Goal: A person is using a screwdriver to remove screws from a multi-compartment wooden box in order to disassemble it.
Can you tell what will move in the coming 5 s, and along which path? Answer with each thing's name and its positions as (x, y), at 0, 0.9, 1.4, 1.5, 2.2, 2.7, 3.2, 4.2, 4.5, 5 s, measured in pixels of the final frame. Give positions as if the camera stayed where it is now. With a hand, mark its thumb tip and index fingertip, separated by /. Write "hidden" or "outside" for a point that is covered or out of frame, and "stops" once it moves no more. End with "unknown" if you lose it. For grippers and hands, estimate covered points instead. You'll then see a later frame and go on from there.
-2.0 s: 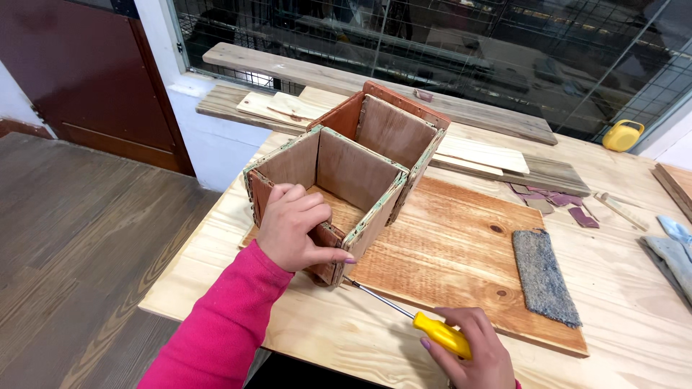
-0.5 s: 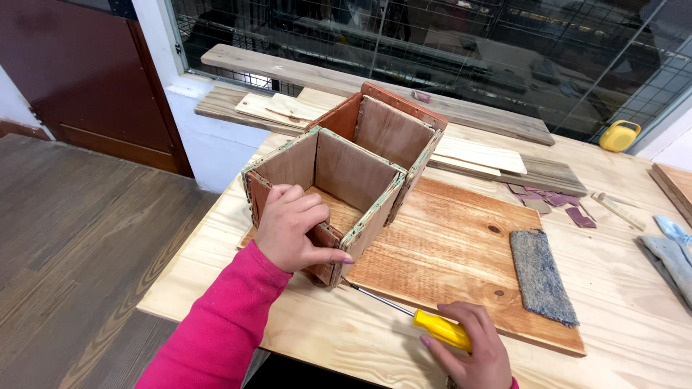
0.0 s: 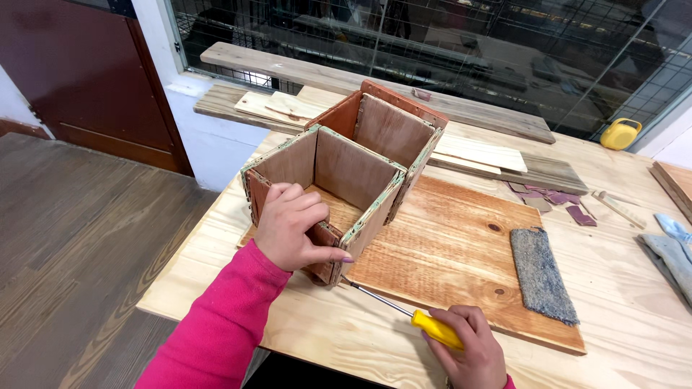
yellow-handled screwdriver: (421, 320) (420, 325) (420, 325) (420, 325) (424, 335) (420, 316) (412, 317) (397, 341) (414, 336) (405, 324)
small dark screw: (345, 280) (388, 265) (415, 255) (420, 254) (399, 251) stops
left hand: (352, 265)/(314, 227) (351, 267)/(315, 228) (351, 260)/(316, 227) (352, 261)/(316, 227) (352, 265)/(316, 227) (344, 250)/(315, 228) (346, 252)/(315, 228) stops
right hand: (428, 335)/(433, 313) (345, 283)/(348, 291) (416, 262)/(422, 258) (420, 259)/(427, 255) (432, 347)/(429, 327) (436, 318)/(423, 303) (430, 319)/(414, 310) (411, 319)/(415, 304) (413, 321)/(416, 301) (421, 310)/(398, 326)

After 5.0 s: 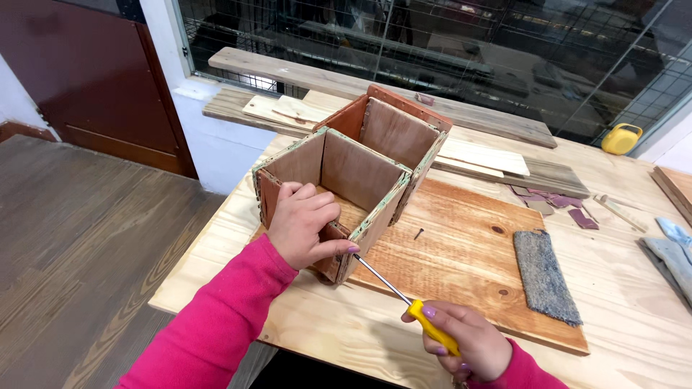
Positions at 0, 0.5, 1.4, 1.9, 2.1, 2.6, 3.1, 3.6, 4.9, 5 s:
right hand: (427, 306)/(404, 322) (418, 311)/(427, 287) (429, 307)/(404, 320) (414, 312)/(423, 284) (421, 321)/(423, 290) (438, 324)/(425, 319) (435, 319)/(419, 304) (445, 317)/(427, 315) (433, 334)/(427, 309) (434, 331)/(426, 309)

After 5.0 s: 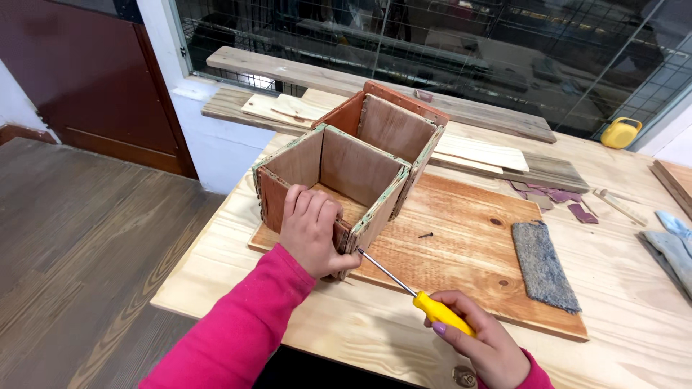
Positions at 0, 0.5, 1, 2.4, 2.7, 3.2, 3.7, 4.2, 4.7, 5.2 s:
yellow-handled screwdriver: (423, 301) (427, 302) (425, 303) (423, 300) (425, 300) (426, 293) (426, 296) (424, 295) (424, 296) (440, 289)
left hand: (359, 252)/(335, 216) (362, 250)/(337, 215) (361, 256)/(339, 216) (363, 261)/(339, 219) (363, 262)/(339, 219) (365, 269)/(338, 221) (365, 267)/(338, 220) (367, 265)/(338, 221) (365, 262)/(338, 219) (360, 250)/(341, 218)
right hand: (437, 326)/(428, 304) (449, 316)/(429, 306) (447, 316)/(426, 306) (422, 312)/(429, 287) (440, 309)/(422, 309) (432, 305)/(428, 294) (428, 313)/(428, 290) (429, 308)/(426, 297) (422, 300)/(429, 281) (449, 315)/(447, 294)

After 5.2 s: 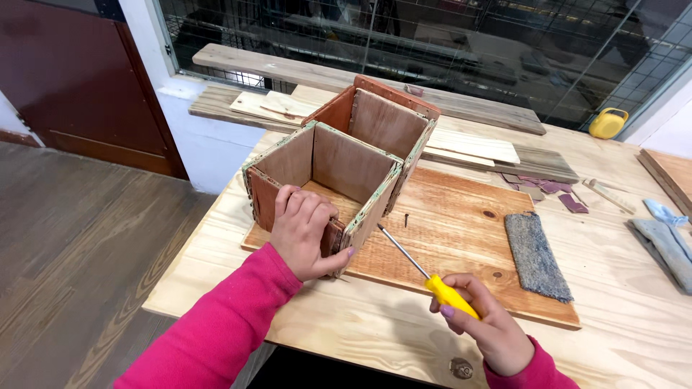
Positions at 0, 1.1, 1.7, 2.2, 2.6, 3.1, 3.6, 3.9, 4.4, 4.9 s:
yellow-handled screwdriver: (435, 284) (418, 297) (420, 292) (420, 300) (420, 300) (422, 298) (419, 295) (418, 297) (441, 285) (428, 294)
left hand: (353, 248)/(333, 217) (353, 240)/(331, 218) (354, 239)/(330, 217) (368, 223)/(339, 223) (364, 222)/(340, 225) (362, 222)/(340, 225) (361, 223)/(339, 226) (361, 224)/(339, 225) (362, 236)/(340, 222) (357, 247)/(338, 222)
right hand: (444, 311)/(441, 289) (434, 304)/(424, 306) (441, 293)/(416, 308) (437, 296)/(409, 317) (432, 298)/(407, 308) (431, 305)/(418, 303) (420, 307)/(427, 277) (416, 313)/(425, 280) (449, 309)/(451, 286) (433, 323)/(433, 296)

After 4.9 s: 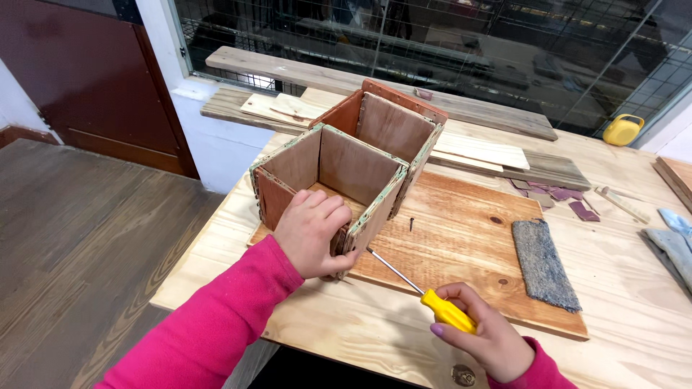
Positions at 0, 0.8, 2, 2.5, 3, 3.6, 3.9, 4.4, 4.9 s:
left hand: (359, 250)/(341, 225) (358, 249)/(340, 226) (361, 236)/(343, 225) (363, 235)/(343, 225) (365, 236)/(344, 226) (366, 232)/(344, 225) (365, 232)/(344, 225) (365, 230)/(344, 226) (364, 221)/(348, 222)
right hand: (434, 329)/(435, 302) (434, 326)/(433, 311) (438, 302)/(424, 305) (439, 295)/(415, 305) (424, 306)/(425, 282) (433, 287)/(414, 298) (426, 296)/(422, 296) (429, 292)/(420, 301) (418, 298)/(425, 281)

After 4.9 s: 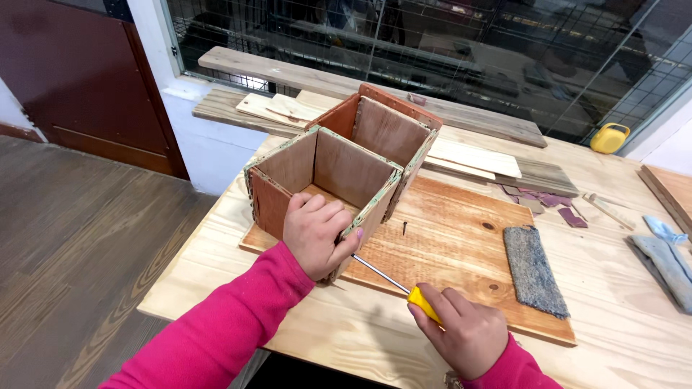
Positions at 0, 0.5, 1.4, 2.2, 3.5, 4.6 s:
left hand: (360, 227)/(344, 228) (363, 230)/(347, 226) (362, 225)/(344, 228) (358, 223)/(345, 227) (357, 225)/(346, 226) (366, 259)/(370, 229)
right hand: (413, 305)/(420, 288) (418, 300)/(412, 302) (415, 307)/(420, 289) (413, 307)/(416, 301) (410, 309)/(423, 289) (432, 307)/(416, 303)

